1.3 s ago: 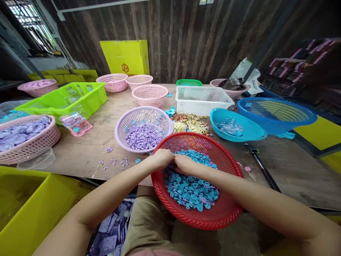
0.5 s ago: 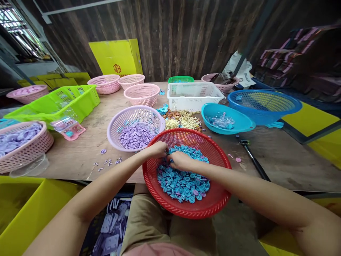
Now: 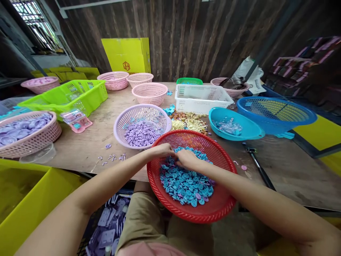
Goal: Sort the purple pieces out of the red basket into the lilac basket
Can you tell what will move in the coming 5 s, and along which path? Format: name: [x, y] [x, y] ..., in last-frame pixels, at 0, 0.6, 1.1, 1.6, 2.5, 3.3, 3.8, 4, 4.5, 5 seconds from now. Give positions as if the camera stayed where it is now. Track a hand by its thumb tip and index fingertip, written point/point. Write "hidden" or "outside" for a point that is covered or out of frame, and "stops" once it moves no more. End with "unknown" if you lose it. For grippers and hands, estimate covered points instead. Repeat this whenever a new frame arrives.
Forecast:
bunch of small purple pieces: hidden [178, 147] [185, 141] [185, 143] [187, 146] hidden hidden hidden hidden hidden
left hand: [175, 154]/[171, 158] [168, 161]/[169, 159] [176, 148]/[177, 151] [176, 151]/[172, 155] [169, 158]/[169, 161] [139, 127]/[139, 119] [167, 163]/[168, 166] [166, 163]/[167, 166] [169, 164]/[169, 164] [176, 157]/[179, 159]
right hand: [178, 162]/[178, 160] [178, 149]/[180, 150] [186, 138]/[187, 138] [179, 161]/[177, 160] [181, 144]/[183, 145] [156, 131]/[153, 127] [177, 159]/[173, 161] [177, 158]/[176, 161] [181, 151]/[182, 153] [195, 144]/[192, 144]

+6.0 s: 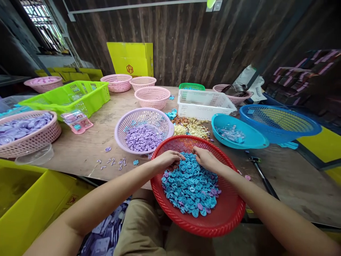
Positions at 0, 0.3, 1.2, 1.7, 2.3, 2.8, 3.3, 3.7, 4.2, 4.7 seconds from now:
left hand: [181, 161]/[186, 159] [182, 163]/[186, 162] [154, 159]/[156, 156] [102, 184]/[104, 181] unknown
right hand: [197, 156]/[193, 155] [200, 152]/[198, 154] [182, 152]/[182, 154] unknown

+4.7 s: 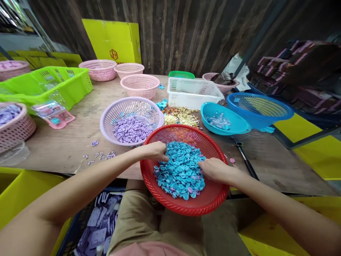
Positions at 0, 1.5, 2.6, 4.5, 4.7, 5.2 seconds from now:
red plastic basket: [185, 170] [198, 189] [186, 176] stops
right hand: [202, 169]/[203, 170] [233, 166]/[228, 159] [187, 154]/[184, 156] [183, 142]/[183, 144] [181, 160]/[181, 160] [184, 164]/[182, 160]

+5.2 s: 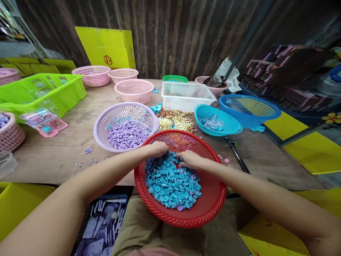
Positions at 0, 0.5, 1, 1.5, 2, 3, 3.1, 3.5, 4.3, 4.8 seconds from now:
bunch of small purple pieces: hidden [165, 141] [164, 142] [162, 142] [161, 143] [161, 146] [161, 147] [161, 149] [122, 136] hidden
left hand: [163, 153]/[164, 154] [167, 141]/[170, 140] [163, 156]/[160, 156] [160, 156]/[159, 156] [167, 135]/[164, 143] [164, 153]/[162, 152] [170, 153]/[164, 155] [168, 143]/[164, 144] [128, 129]/[125, 131] [138, 131]/[135, 134]
right hand: [180, 166]/[178, 162] [179, 167]/[180, 164] [182, 151]/[181, 151] [177, 163]/[172, 161] [180, 158]/[175, 160] [175, 161]/[174, 159] [176, 160]/[176, 161] [176, 145]/[175, 147] [135, 120]/[133, 114] [169, 143]/[167, 144]

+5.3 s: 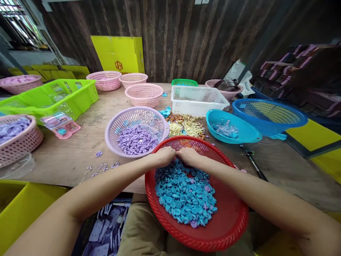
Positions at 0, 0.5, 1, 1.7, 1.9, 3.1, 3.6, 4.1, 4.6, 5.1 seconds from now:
bunch of small purple pieces: hidden [190, 150] [193, 152] [197, 154] [196, 154] [197, 157] hidden hidden hidden hidden
bunch of small purple pieces: hidden hidden hidden [175, 156] [174, 155] hidden [141, 123] hidden hidden hidden
left hand: [172, 159]/[173, 162] [171, 164]/[173, 165] [173, 162]/[172, 165] [182, 155]/[182, 159] [179, 154]/[181, 156] [185, 168]/[182, 167] [144, 120]/[144, 123] [190, 175]/[197, 178] [194, 174]/[195, 173] [192, 165]/[194, 168]
right hand: [178, 157]/[175, 158] [190, 150]/[188, 148] [182, 170]/[177, 167] [196, 147]/[190, 149] [191, 145]/[189, 149] [193, 154]/[194, 154] [146, 124]/[142, 122] [212, 191]/[207, 193] [205, 181]/[202, 182] [206, 168]/[206, 172]

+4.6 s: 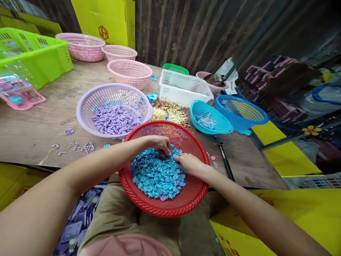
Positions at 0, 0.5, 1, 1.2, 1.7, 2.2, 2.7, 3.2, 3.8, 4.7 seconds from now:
bunch of small purple pieces: hidden hidden hidden hidden hidden [167, 149] hidden hidden [156, 148] hidden
left hand: [171, 157]/[172, 157] [171, 149]/[172, 152] [165, 162]/[168, 157] [164, 162]/[167, 158] [168, 158]/[168, 156] [173, 148]/[174, 149] [165, 170]/[166, 169] [167, 168]/[166, 165] [163, 146]/[166, 149] [154, 164]/[163, 163]
right hand: [180, 163]/[178, 164] [182, 153]/[182, 156] [182, 160]/[182, 161] [179, 158]/[181, 159] [182, 157]/[178, 159] [174, 159]/[176, 161] [182, 143]/[186, 151] [181, 167]/[180, 169] [174, 158]/[178, 158] [176, 174]/[170, 181]

